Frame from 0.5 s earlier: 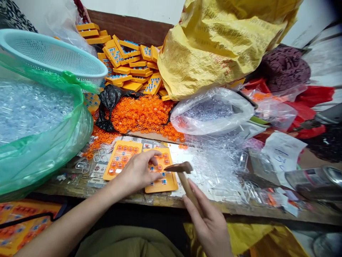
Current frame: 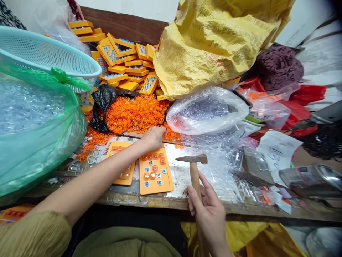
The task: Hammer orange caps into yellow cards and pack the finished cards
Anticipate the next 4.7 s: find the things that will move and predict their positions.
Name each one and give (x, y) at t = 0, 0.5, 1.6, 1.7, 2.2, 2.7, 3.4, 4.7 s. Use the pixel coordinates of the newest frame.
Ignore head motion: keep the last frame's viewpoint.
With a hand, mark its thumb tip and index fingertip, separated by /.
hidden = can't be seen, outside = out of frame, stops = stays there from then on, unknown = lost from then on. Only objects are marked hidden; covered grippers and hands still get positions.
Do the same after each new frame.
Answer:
wooden-handled hammer: (196, 188) hidden (202, 191) (203, 190) (199, 190) (172, 209) (168, 205) (162, 201)
left hand: (160, 139)/(165, 138) (161, 154)/(167, 145) (170, 154)/(174, 151) (175, 150)/(180, 149) (156, 175)/(159, 176) (145, 187)/(152, 182) (144, 187)/(144, 169) (144, 183)/(141, 158)

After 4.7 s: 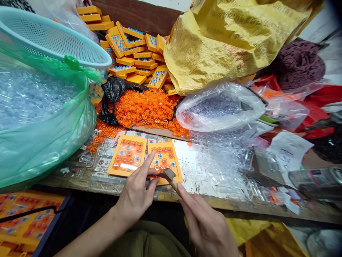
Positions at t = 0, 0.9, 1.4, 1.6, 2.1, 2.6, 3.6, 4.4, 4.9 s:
wooden-handled hammer: (181, 195) (199, 192) stops
yellow card with orange caps: (164, 163) (170, 162) (164, 171) (166, 173) (165, 174) (165, 176) (164, 174) (162, 170) (159, 165)
left hand: (155, 177)/(153, 152) (172, 160)/(164, 151) (157, 163)/(153, 153) (154, 160)/(154, 151) (162, 165)/(156, 150) (162, 165)/(155, 150) (171, 189)/(157, 152) (175, 191)/(154, 160) (174, 178)/(150, 150)
right hand: (187, 207)/(177, 185) (184, 156)/(178, 153) (193, 145)/(187, 137) (194, 146)/(190, 140) (173, 164)/(182, 154) (185, 154)/(189, 140) (199, 144)/(196, 137) (176, 190)/(186, 190) (186, 119)/(184, 119)

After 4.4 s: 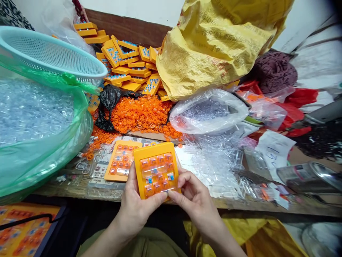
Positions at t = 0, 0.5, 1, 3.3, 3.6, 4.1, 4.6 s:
yellow card with orange caps: (157, 173) (155, 167) (150, 167) (102, 187) (114, 186) (121, 177) (130, 181)
left hand: (169, 191)/(149, 163) (167, 178)/(145, 154) (161, 178)/(142, 154) (97, 199)/(101, 164) (108, 199)/(114, 161) (100, 171)/(116, 157) (111, 179)/(116, 160)
right hand: (170, 190)/(180, 190) (179, 124)/(177, 123) (178, 128)/(177, 125) unknown

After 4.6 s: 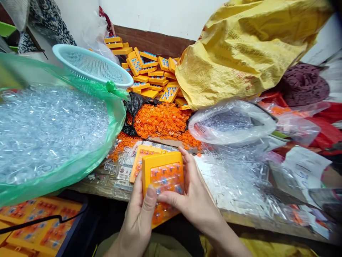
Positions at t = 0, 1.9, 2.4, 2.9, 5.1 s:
yellow card with orange caps: (164, 187) outside outside outside hidden
yellow card with orange caps: (144, 163) outside outside outside hidden
left hand: (149, 183)/(144, 165) outside unknown

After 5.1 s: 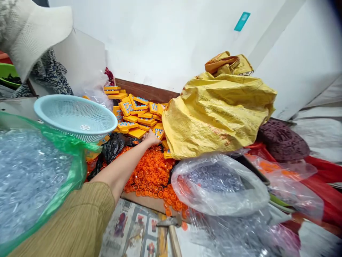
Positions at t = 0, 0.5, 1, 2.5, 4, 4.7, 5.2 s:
wooden-handled hammer: (174, 241) (174, 241) outside outside outside outside outside
yellow card with blue squares: (158, 132) (155, 127) (142, 250) outside outside outside outside
left hand: (160, 131)/(157, 129) (159, 132)/(149, 127) outside/(131, 214) (124, 241)/(131, 239) (152, 198)/(156, 195) (147, 237)/(158, 220) (147, 244)/(156, 217)

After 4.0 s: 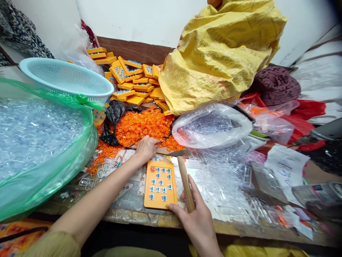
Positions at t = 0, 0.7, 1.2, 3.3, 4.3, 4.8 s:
wooden-handled hammer: (186, 186) (187, 188) (183, 189) (199, 188) (200, 188) (197, 194)
left hand: (157, 146)/(160, 144) (156, 166)/(163, 155) (157, 169)/(161, 155) (164, 155)/(168, 154) (168, 154)/(170, 151) (168, 173)/(173, 166)
right hand: (171, 199)/(188, 177) (188, 203)/(188, 183) (186, 204)/(184, 184) (198, 202)/(203, 185) (198, 203)/(201, 187) unknown

